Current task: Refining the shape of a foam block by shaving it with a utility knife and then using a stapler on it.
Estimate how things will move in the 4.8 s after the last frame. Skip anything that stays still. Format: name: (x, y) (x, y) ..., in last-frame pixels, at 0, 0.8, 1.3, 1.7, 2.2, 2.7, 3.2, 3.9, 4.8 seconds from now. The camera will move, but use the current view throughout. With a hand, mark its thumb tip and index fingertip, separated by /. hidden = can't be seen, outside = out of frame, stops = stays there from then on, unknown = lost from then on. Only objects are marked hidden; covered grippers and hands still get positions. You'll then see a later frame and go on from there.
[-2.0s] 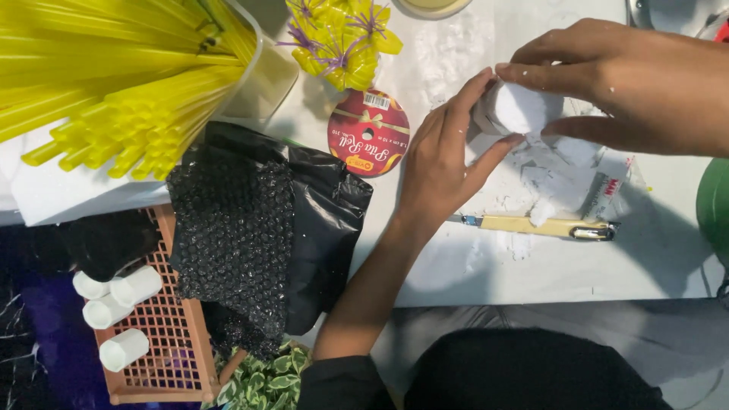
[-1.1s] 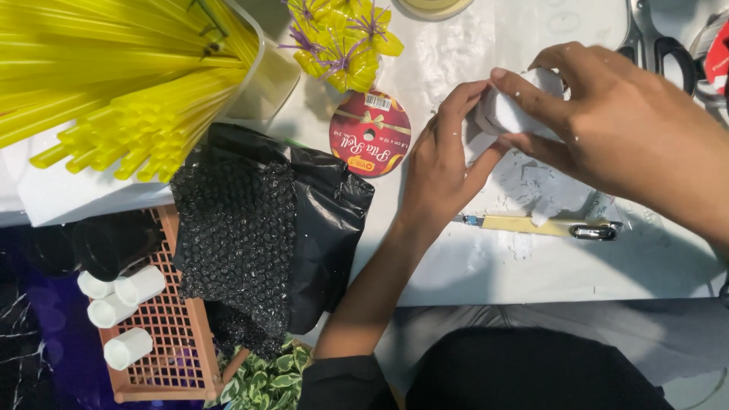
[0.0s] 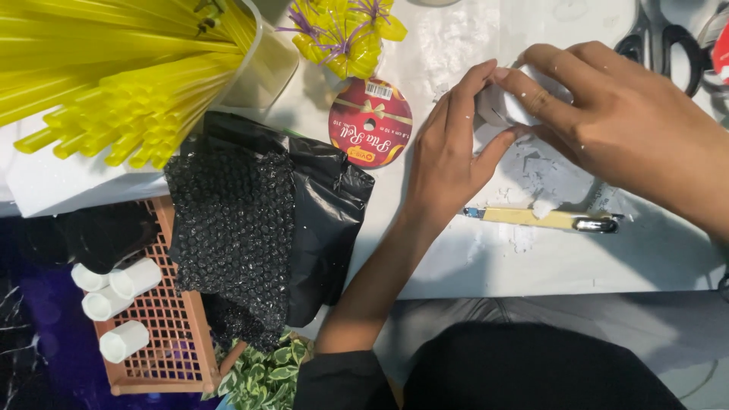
white foam block: (529, 98) (580, 115) (557, 148) (543, 144) (535, 151) (542, 138) (551, 131) (546, 128) (535, 133)
small white plastic pot: (490, 106) (521, 118) (511, 143) (505, 146) (501, 150) (503, 146) (502, 145) (508, 144) (509, 143)
left hand: (514, 127)/(488, 67) (533, 146)/(527, 72) (557, 177)/(519, 97) (557, 159)/(510, 103) (550, 155)/(508, 110) (560, 164)/(509, 107) (543, 157)/(509, 110) (537, 148)/(508, 108) (536, 140)/(502, 110)
right hand: (535, 122)/(502, 71) (579, 157)/(572, 91) (574, 195)/(566, 111) (567, 169)/(547, 108) (562, 177)/(529, 119) (550, 189)/(522, 105) (543, 181)/(527, 81) (540, 133)/(547, 92) (537, 138)/(535, 107)

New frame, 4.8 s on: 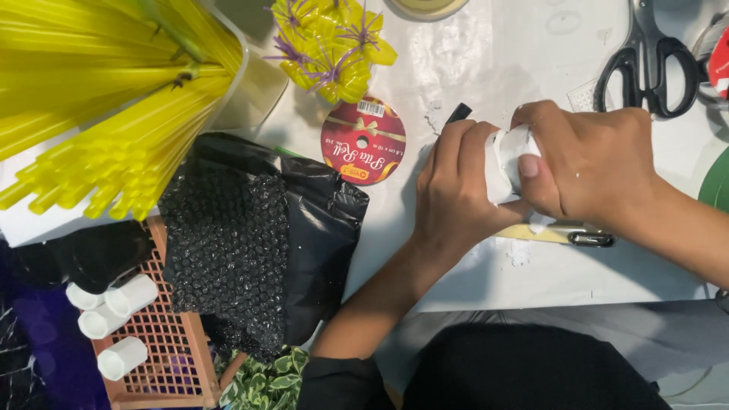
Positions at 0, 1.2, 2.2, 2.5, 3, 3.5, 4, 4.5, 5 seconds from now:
white foam block: (526, 150) (516, 140) (506, 132) (500, 122) (495, 140) (503, 140) (497, 150) (500, 168) (527, 175)
small white plastic pot: (499, 166) (492, 162) (485, 156) (479, 153) (477, 158) (484, 159) (479, 175) (480, 186) (494, 195)
left hand: (525, 165)/(492, 133) (508, 168)/(479, 119) (519, 178)/(474, 108) (472, 123)/(466, 108) (499, 158)/(473, 118) (518, 187)/(499, 126) (514, 205)/(497, 156) (510, 215)/(500, 180) (510, 228)/(515, 191)
right hand: (528, 158)/(526, 122) (509, 151)/(549, 119) (497, 140)/(505, 55) (489, 117)/(536, 116) (496, 145)/(519, 132) (516, 101)/(484, 73) (486, 164)/(509, 123) (498, 193)/(502, 141) (549, 203)/(477, 138)

